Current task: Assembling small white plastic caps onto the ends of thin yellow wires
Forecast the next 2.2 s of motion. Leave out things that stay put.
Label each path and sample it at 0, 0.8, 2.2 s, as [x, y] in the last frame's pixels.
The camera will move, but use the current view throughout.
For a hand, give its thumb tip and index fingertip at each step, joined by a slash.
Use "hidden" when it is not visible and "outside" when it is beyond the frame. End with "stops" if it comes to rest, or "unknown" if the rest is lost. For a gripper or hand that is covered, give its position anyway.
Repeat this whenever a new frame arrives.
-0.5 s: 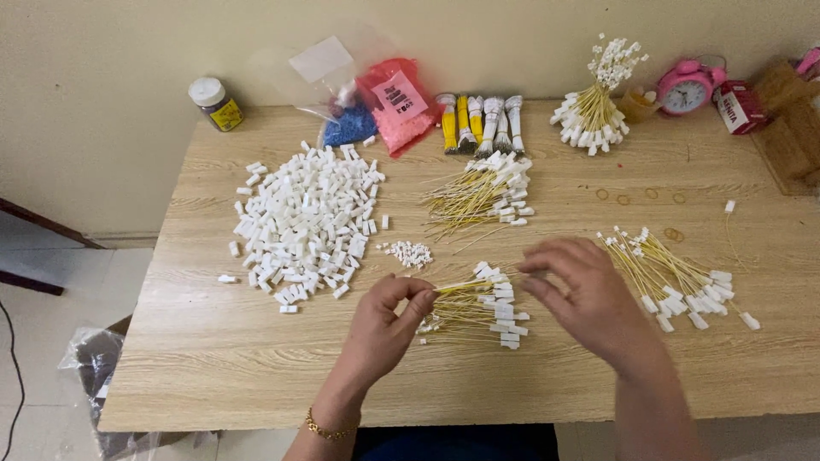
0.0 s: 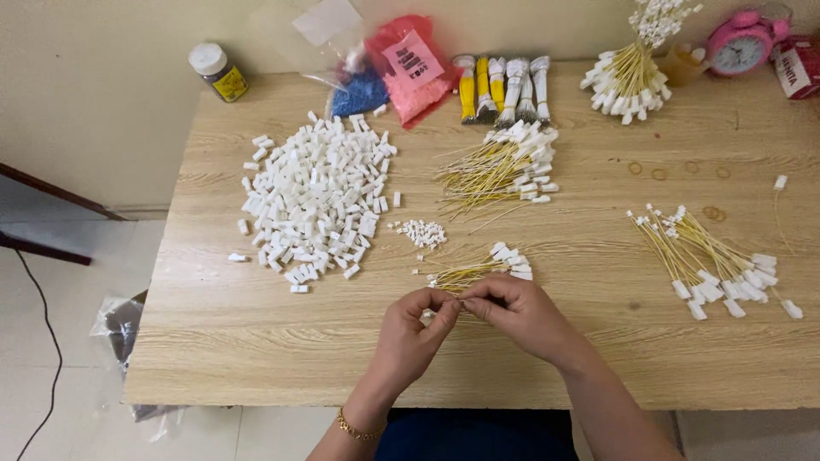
thin yellow wire: [477, 300] [509, 267] [502, 282]
left hand: [456, 303]/[455, 313] [389, 232]/[389, 231] [456, 272]/[459, 256]
right hand: [466, 304]/[459, 302] [491, 263]/[488, 267] [480, 279]/[482, 276]

